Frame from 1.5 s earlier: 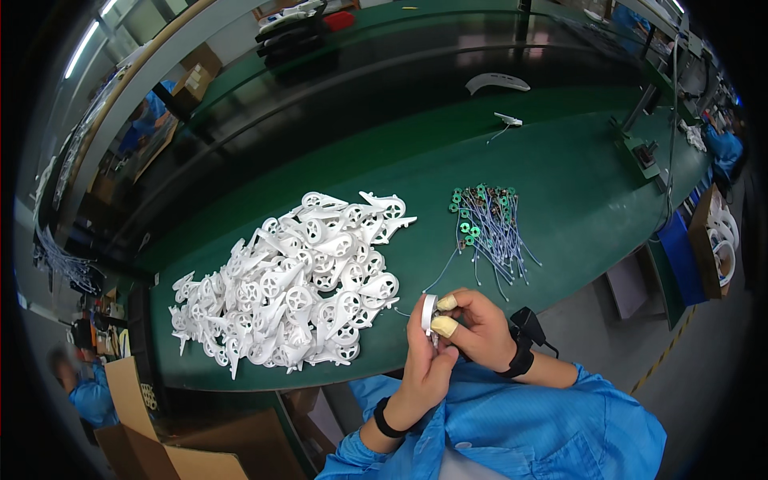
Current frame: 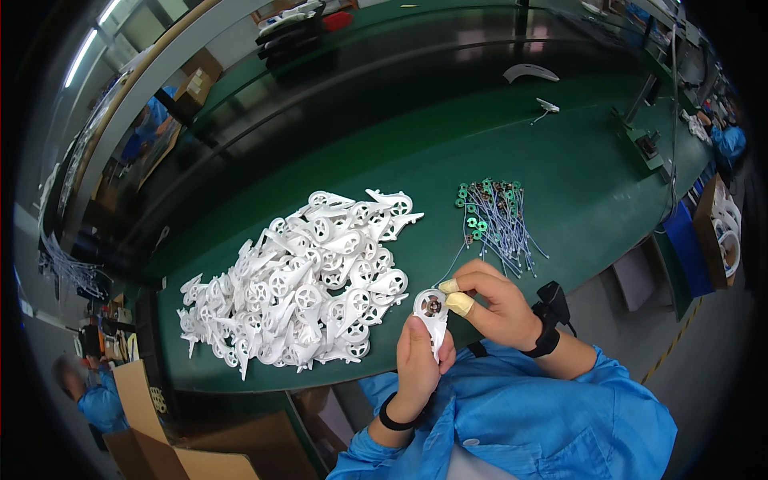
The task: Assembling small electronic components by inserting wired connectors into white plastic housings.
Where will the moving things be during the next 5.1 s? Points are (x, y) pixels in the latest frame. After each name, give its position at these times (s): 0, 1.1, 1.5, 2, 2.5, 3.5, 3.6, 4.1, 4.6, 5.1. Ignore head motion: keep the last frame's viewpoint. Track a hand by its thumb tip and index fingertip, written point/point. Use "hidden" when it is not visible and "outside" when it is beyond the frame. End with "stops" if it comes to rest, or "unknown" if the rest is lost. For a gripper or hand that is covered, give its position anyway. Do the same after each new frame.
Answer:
white plastic housing: (431, 311) (462, 99) stops
white plastic housing: (390, 283) (400, 276) (397, 275) (390, 263) (376, 302) (432, 318) (436, 318) (432, 314) (433, 315) (438, 316)
green wired connector: hidden (470, 239) (469, 244) (471, 243) (474, 318) (447, 317) (450, 315) (442, 311) stops
left hand: (408, 315)/(442, 311) (403, 289)/(386, 262) (404, 286)/(385, 262) (400, 271)/(383, 263) (400, 310)/(372, 285) (424, 327)/(417, 297) (424, 326)/(421, 297) (439, 328)/(433, 303) (446, 330)/(434, 301) (447, 332)/(432, 304)
right hand: (453, 305)/(449, 291) (475, 245)/(472, 233) (481, 248)/(468, 242) (481, 247)/(469, 238) (491, 309)/(471, 312) (454, 307)/(441, 313) (455, 305)/(442, 310) (452, 324)/(446, 300) (451, 321)/(448, 303) (455, 319)/(452, 310)

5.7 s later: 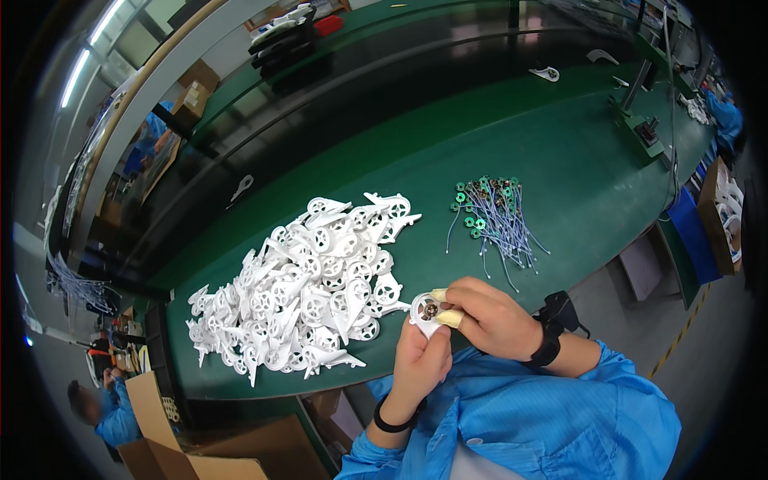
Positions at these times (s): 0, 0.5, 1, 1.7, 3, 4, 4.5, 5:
white plastic housing: (426, 313) (432, 315) (414, 318) (502, 53) stops
white plastic housing: hidden hidden hidden (342, 284) (425, 300) (430, 304) (446, 307) (449, 305)
green wired connector: hidden hidden hidden (465, 204) (542, 243) (499, 313) (468, 311) (455, 306)
left hand: (444, 327)/(437, 304) (447, 332)/(441, 305) (450, 332)/(445, 300) (370, 301)/(350, 279) (444, 312)/(425, 288) (446, 314)/(428, 291) (460, 328)/(439, 289) (462, 325)/(441, 286)
right hand: (455, 316)/(445, 300) (456, 319)/(445, 309) (449, 313)/(444, 301) (472, 209)/(465, 199) (537, 260)/(551, 239) (491, 327)/(502, 312) (465, 328)/(474, 312) (459, 315)/(461, 299)

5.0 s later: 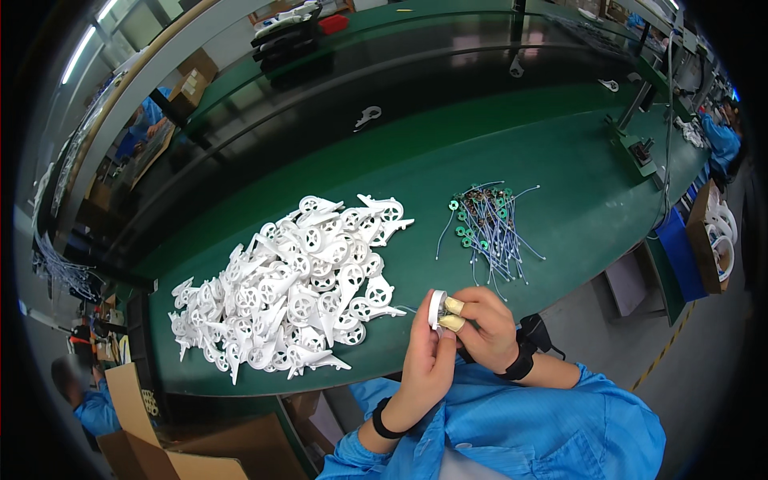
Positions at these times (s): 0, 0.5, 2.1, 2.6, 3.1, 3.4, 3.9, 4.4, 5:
white plastic housing: (437, 311) (440, 312) (437, 306) (411, 301) (446, 155) (446, 155) (438, 150) (459, 91) (459, 91)
white plastic housing: hidden hidden hidden hidden (309, 339) (305, 347) (311, 347) (381, 330) (401, 330)
green wired connector: (444, 312) (445, 313) (439, 309) (408, 295) hidden hidden hidden hidden hidden
green wired connector: hidden hidden hidden hidden (455, 204) (456, 208) (441, 169) (490, 259) (473, 305)
left hand: (451, 332)/(430, 292) (451, 335)/(434, 297) (436, 320)/(443, 305) (398, 330)/(391, 306) (316, 344)/(288, 336) (318, 346)/(292, 339) (328, 351)/(286, 334) (389, 344)/(373, 307) (419, 347)/(391, 305)
right hand: (448, 321)/(450, 306) (457, 319)/(451, 308) (451, 315)/(445, 310) (414, 301)/(411, 279) (470, 203)/(464, 192) (462, 208)/(455, 200) (440, 167)/(446, 163) (490, 261)/(489, 248) (462, 314)/(470, 297)

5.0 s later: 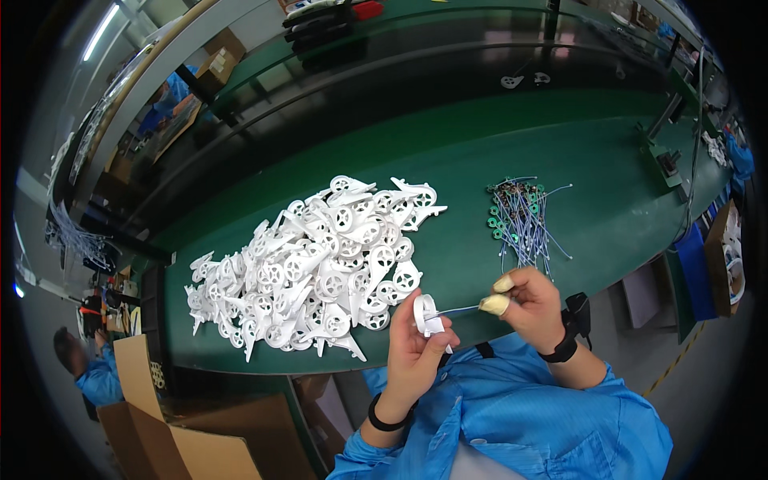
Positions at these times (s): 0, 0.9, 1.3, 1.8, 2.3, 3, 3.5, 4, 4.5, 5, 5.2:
white plastic housing: (427, 317) (448, 307) (458, 301) (468, 307) (472, 306) (463, 289) (442, 292) (392, 311) (448, 137) (509, 66) (509, 66)
green wired connector: (500, 296) (448, 311) (451, 307) (454, 312) (456, 313) (444, 300) (443, 300) (448, 301) (468, 148) hidden hidden
green wired connector: hidden hidden hidden hidden hidden hidden hidden hidden hidden (504, 183) (486, 182)
left hand: (445, 335)/(419, 291) (448, 326)/(429, 290) (448, 322)/(436, 286) (454, 330)/(444, 294) (462, 331)/(444, 299) (430, 308)/(453, 300) (421, 310)/(452, 309) (440, 312)/(455, 313) (305, 319)/(284, 303) (294, 310)/(277, 296) (288, 314)/(270, 303)
right hand: (489, 304)/(499, 288) (455, 326)/(449, 303) (457, 321)/(462, 297) (464, 319)/(462, 305) (469, 316)/(468, 311) (463, 308)/(456, 296) (460, 312)/(451, 295) (463, 310)/(452, 299) (485, 164)/(489, 152) (516, 188)/(510, 180) (495, 195)/(482, 185)

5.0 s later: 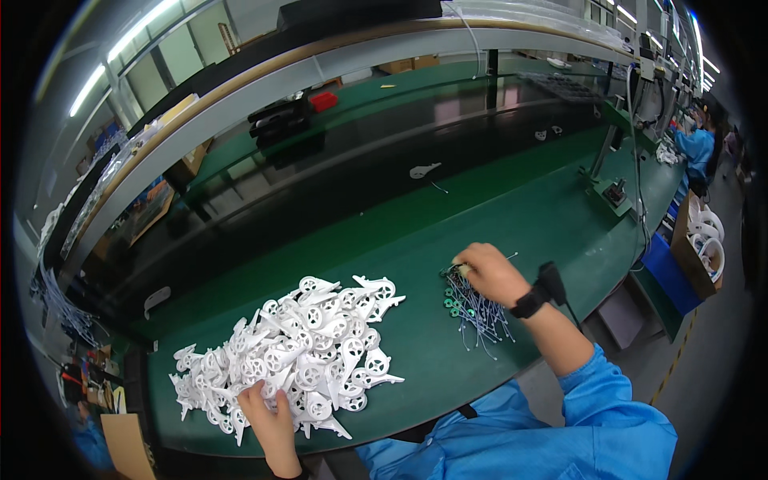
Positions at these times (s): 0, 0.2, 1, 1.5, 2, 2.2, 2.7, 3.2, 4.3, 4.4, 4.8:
white plastic housing: (269, 390) (265, 403) (392, 377) (398, 381) (390, 382) (383, 384) (416, 383) (415, 377) (418, 382) (417, 381) (403, 383)
green wired connector: (456, 266) (441, 266) (480, 360) (463, 383) (456, 391) (449, 392) (441, 376) (429, 381) (425, 386) (424, 385) (409, 381)
left hand: (280, 398)/(263, 386) (275, 402)/(257, 392) (422, 388)/(406, 372) (391, 387)/(409, 370) (386, 387)/(408, 376) (380, 388)/(402, 377) (444, 391)/(422, 363) (430, 395)/(412, 367) (428, 399)/(412, 371) (427, 398)/(412, 370) (388, 392)/(416, 382)
right hand: (468, 268)/(461, 262) (451, 277)/(438, 270) (482, 369)/(481, 346) (466, 392)/(467, 374) (461, 398)/(459, 383) (455, 400)/(451, 384) (443, 387)/(440, 369) (438, 384)/(434, 372) (432, 389)/(433, 385) (431, 389)/(432, 385) (441, 381)/(430, 365)

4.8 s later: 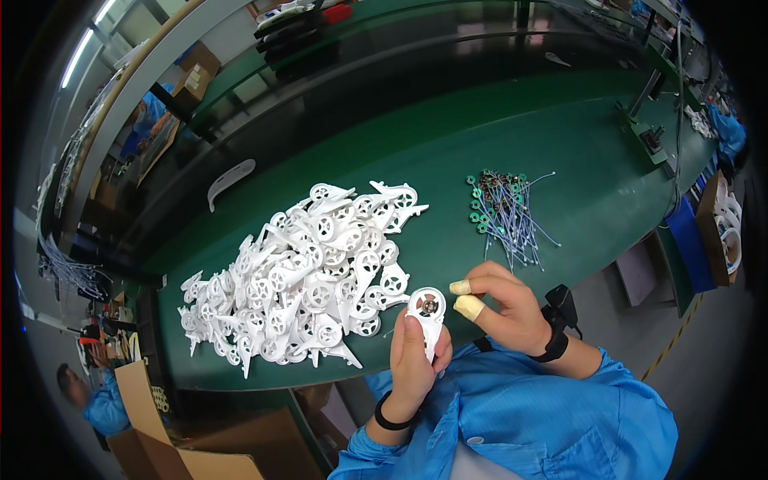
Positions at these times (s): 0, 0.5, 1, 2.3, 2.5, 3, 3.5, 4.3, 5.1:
white plastic housing: (427, 311) (433, 300) (406, 309) (444, 96) stops
white plastic housing: hidden hidden hidden (330, 327) (302, 346) (387, 318) (419, 307) (436, 307) (447, 304)
green wired connector: hidden hidden hidden (470, 180) (475, 159) (542, 214) (487, 275) (465, 302) (454, 306)
left hand: (405, 317)/(435, 306) (424, 318)/(435, 305) (419, 311)/(432, 299) (335, 333)/(317, 331) (312, 340)/(295, 336) (382, 315)/(382, 303) (440, 323)/(408, 286) (456, 329)/(424, 285) (469, 334)/(440, 285)
right hand: (465, 308)/(454, 287) (454, 309)/(446, 304) (436, 307)/(435, 285) (468, 184)/(477, 175) (473, 167)/(481, 160) (537, 214)/(553, 210) (487, 289)/(505, 266) (468, 316)/(474, 294) (469, 313)/(454, 297)

